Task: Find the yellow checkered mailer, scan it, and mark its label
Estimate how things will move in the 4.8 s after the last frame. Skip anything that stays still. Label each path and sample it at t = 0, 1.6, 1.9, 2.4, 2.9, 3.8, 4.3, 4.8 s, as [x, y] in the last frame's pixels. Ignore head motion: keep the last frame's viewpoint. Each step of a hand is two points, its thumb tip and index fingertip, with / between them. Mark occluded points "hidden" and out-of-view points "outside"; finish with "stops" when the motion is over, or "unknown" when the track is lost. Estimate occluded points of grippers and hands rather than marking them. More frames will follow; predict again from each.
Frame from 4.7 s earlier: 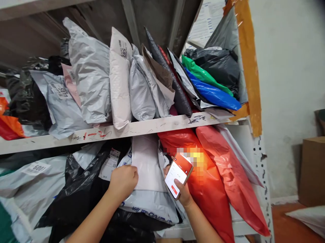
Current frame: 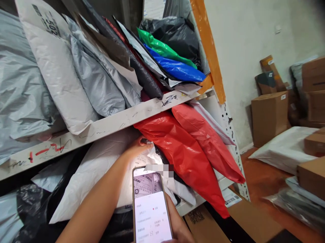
smartphone: [151, 208] hidden [158, 174] [154, 166] [151, 160] [139, 195] [130, 221] [142, 193]
large white padded mailer: [94, 172] [102, 180] [107, 176] [101, 180] [101, 175] [69, 190] [45, 201] [45, 201]
pale pinkish-white mailer: hidden hidden hidden hidden hidden hidden [144, 163] [136, 156]
left hand: [154, 145]/[149, 140] [147, 140]/[149, 139] [144, 139]/[145, 141] [142, 142]/[143, 146] [138, 154]/[141, 154] unknown

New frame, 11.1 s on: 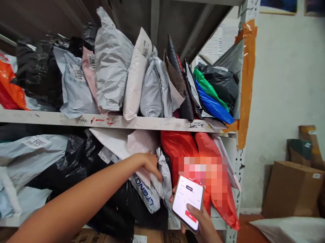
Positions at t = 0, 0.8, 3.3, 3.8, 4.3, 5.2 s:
smartphone: [188, 202] [175, 175] hidden hidden [173, 240] outside
light gray mailer with shipping label: [164, 172] hidden [148, 166] [148, 165] [147, 168] [147, 169]
right hand: [187, 204]/[178, 191] [165, 175]/[170, 166] unknown

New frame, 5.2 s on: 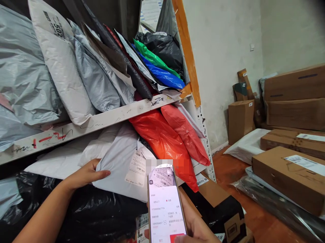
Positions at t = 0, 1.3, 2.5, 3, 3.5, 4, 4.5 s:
smartphone: [166, 206] [176, 187] [155, 146] [156, 141] [156, 144] [154, 146] [162, 145]
light gray mailer with shipping label: [124, 162] [134, 170] [115, 199] [115, 199] [115, 199] hidden hidden
large light gray mailer: hidden [152, 162] [151, 172] [141, 176] [137, 189] [127, 210] [132, 198]
left hand: [111, 172]/[109, 175] [142, 144]/[134, 148] [136, 156]/[128, 155] [120, 155]/[113, 160] [129, 167]/[125, 168] [121, 171]/[115, 172] [136, 157]/[130, 158]
right hand: [175, 240]/[166, 180] [183, 183]/[164, 187] [149, 158]/[157, 140] [156, 152]/[157, 137] [157, 155]/[158, 140] [156, 158]/[157, 142] [156, 156]/[162, 140]

